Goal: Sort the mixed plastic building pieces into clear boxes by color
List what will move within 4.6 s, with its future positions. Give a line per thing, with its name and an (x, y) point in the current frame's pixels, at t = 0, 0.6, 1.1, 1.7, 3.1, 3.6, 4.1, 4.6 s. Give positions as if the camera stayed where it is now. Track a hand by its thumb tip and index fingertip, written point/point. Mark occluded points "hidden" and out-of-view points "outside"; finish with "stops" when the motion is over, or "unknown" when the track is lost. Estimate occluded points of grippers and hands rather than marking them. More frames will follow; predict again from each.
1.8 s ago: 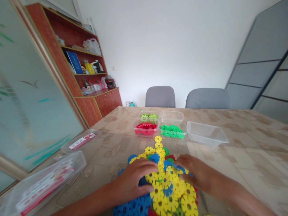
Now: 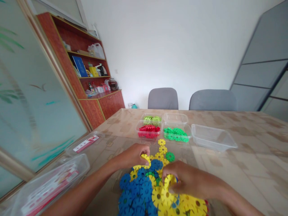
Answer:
bunch of yellow flower discs: (168, 182) (176, 180) (169, 171) (167, 176) (208, 129) (205, 142) stops
yellow flower discs: (145, 161) (151, 168) (158, 175) hidden hidden hidden hidden hidden
bunch of yellow flower discs: hidden hidden hidden hidden hidden hidden (147, 161) (142, 160)
left hand: (147, 165)/(147, 160) (153, 168)/(156, 168) (159, 185)/(158, 169) (158, 182)/(157, 173) (143, 173)/(147, 165) (146, 158)/(150, 157) (147, 167)/(152, 160) (143, 157)/(143, 158)
right hand: (172, 193)/(164, 184) (176, 191)/(168, 185) (169, 179)/(166, 172) (168, 180)/(167, 176) (207, 127)/(206, 127) (204, 132)/(204, 137) (195, 136)/(193, 139) (191, 173)/(187, 171)

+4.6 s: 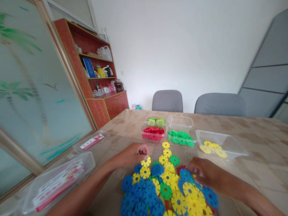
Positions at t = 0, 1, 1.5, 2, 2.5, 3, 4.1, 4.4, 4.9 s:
bunch of yellow flower discs: (146, 161) (153, 164) (149, 175) (160, 160) (173, 163) (212, 144) hidden hidden hidden
yellow flower disc: hidden hidden (164, 176) (173, 182) (176, 165) hidden hidden hidden hidden
bunch of yellow flower discs: hidden hidden hidden hidden hidden hidden (160, 160) (160, 156) (165, 165)
blue flower disc: hidden hidden hidden hidden hidden hidden (197, 184) (202, 181) (182, 168)
left hand: (148, 158)/(148, 159) (153, 163)/(158, 161) (151, 176)/(155, 176) (159, 159)/(159, 161) (173, 164)/(171, 164) (166, 150)/(173, 149) (159, 162)/(159, 157) (159, 156)/(162, 154) (167, 171)/(169, 161)
right hand: (196, 179)/(193, 177) (183, 168)/(181, 170) (173, 176)/(171, 175) (176, 192)/(173, 182) (175, 163)/(181, 162) (222, 138)/(220, 136) (199, 186)/(196, 180) (204, 182)/(201, 181) (184, 169)/(183, 172)

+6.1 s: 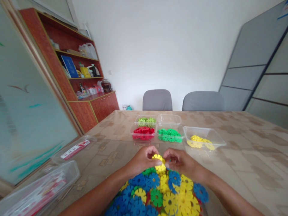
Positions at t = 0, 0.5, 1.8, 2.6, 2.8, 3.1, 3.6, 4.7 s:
bunch of yellow flower discs: (158, 162) (161, 168) (187, 135) hidden hidden hidden hidden hidden
bunch of yellow flower discs: hidden (124, 183) (124, 183) (124, 183) (124, 182) (126, 180) (147, 175) (156, 174)
left hand: (162, 163)/(157, 159) (150, 157)/(152, 155) (146, 158)/(149, 158) (125, 185)/(134, 172) (121, 194)/(131, 177) (125, 186)/(128, 177) (146, 174)/(149, 175) (156, 175)/(157, 173)
right hand: (164, 164)/(165, 162) (164, 170)/(161, 164) (184, 132)/(185, 135) (190, 155)/(190, 149) (192, 189)/(180, 171) (180, 184)/(173, 176) (182, 174)/(181, 177) (176, 186)/(172, 181)

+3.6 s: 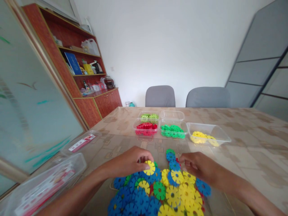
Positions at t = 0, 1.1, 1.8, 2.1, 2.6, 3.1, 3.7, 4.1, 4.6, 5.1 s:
bunch of yellow flower discs: (149, 168) (159, 167) (163, 180) (166, 190) (168, 194) (169, 188) (169, 186) (168, 182) (165, 174) (171, 167)
yellow flower discs: (177, 176) (177, 176) (184, 174) (187, 189) (186, 192) (186, 189) (188, 184) (179, 176) (180, 171) (175, 166)
left hand: (149, 167)/(152, 168) (159, 169)/(159, 167) (164, 184)/(166, 178) (170, 197)/(170, 188) (168, 206)/(172, 189) (170, 196)/(174, 185) (170, 193)/(172, 182) (165, 188)/(168, 177) (162, 176)/(164, 171) (171, 170)/(166, 164)
right hand: (185, 169)/(183, 171) (178, 179)/(174, 174) (185, 174)/(182, 176) (198, 201)/(183, 189) (193, 199)/(180, 187) (192, 191)/(186, 189) (194, 187)/(192, 186) (180, 176)/(182, 176) (181, 170)/(184, 171) (173, 165)/(178, 166)

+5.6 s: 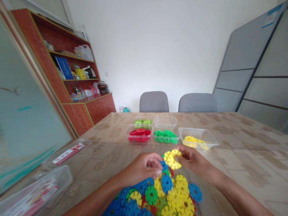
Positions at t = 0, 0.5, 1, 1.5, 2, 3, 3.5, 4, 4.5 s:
bunch of yellow flower discs: (173, 159) (193, 141) hidden hidden hidden hidden hidden hidden hidden
bunch of yellow flower discs: hidden (159, 179) (159, 177) (156, 181) (152, 180) (156, 185) (154, 178) (161, 177) (171, 159)
yellow flower discs: hidden (181, 183) (181, 183) (181, 184) (182, 188) (182, 186) (178, 197) (166, 179) hidden
left hand: (164, 175)/(164, 165) (154, 162)/(159, 162) (157, 184)/(160, 174) (156, 180)/(160, 177) (153, 184)/(156, 179) (156, 195)/(155, 178) (155, 181)/(154, 174) (166, 181)/(159, 170) (162, 167)/(163, 159)
right hand: (174, 154)/(174, 156) (203, 135)/(201, 134) (180, 181)/(177, 180) (184, 185)/(179, 179) (190, 182)/(183, 181) (187, 182)/(180, 184) (185, 196)/(183, 198) (165, 176)/(170, 176) (172, 158)/(174, 160)

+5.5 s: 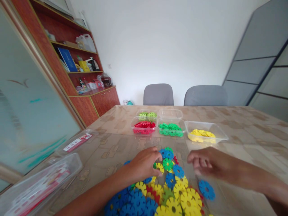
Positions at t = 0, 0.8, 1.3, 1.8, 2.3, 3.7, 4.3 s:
bunch of yellow flower discs: hidden (193, 199) (185, 184) (176, 178) (173, 165) (196, 130) (200, 136)
yellow flower discs: hidden (162, 212) (163, 215) (157, 178) (164, 167) hidden hidden
left hand: (160, 177)/(161, 165) (167, 213)/(173, 211) outside/(167, 211) (154, 180)/(158, 179) (164, 169)/(162, 163) (157, 154)/(158, 157) (143, 195)/(143, 187)
right hand: (195, 170)/(191, 170) (195, 192)/(198, 196) (193, 187)/(185, 183) (178, 183)/(173, 174) (173, 169)/(175, 167) (200, 130)/(197, 130) (177, 179)/(171, 176)

